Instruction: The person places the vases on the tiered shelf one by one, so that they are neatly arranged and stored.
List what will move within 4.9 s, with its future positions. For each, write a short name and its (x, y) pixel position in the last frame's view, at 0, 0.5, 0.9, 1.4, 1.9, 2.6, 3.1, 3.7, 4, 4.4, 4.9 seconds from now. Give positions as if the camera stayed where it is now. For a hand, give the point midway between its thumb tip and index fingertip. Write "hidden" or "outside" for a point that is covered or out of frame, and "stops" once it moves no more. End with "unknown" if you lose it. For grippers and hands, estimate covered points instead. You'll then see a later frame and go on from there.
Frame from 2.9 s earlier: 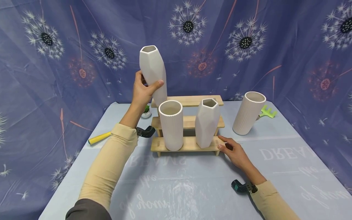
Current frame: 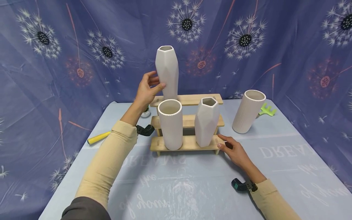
left hand: (160, 76) (147, 86) (141, 98) (141, 115) (147, 130) (151, 140) (154, 142) (157, 143) stops
right hand: (219, 141) (220, 141) (219, 140) (219, 140) (219, 140) (220, 140) (220, 141) (219, 140) (220, 141) (221, 140) (234, 139)

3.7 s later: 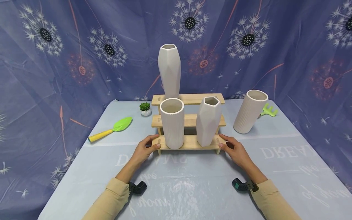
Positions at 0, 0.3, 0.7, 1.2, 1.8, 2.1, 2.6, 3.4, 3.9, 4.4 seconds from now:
white ribbed cylindrical vase: (250, 112) (250, 112) (250, 112) (250, 112) (250, 112) (250, 112) (250, 112) (250, 111) (251, 111) (255, 101)
right hand: (221, 140) (221, 140) (222, 140) (235, 139) (254, 127) (256, 120) (255, 115) (252, 112) (253, 112) (256, 102)

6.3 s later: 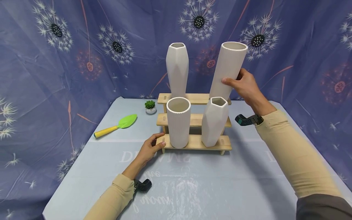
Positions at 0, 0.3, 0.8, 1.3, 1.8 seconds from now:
white ribbed cylindrical vase: (228, 73) (222, 72) (217, 73) stops
right hand: (227, 72) (222, 73) (217, 74) (217, 74) (222, 78)

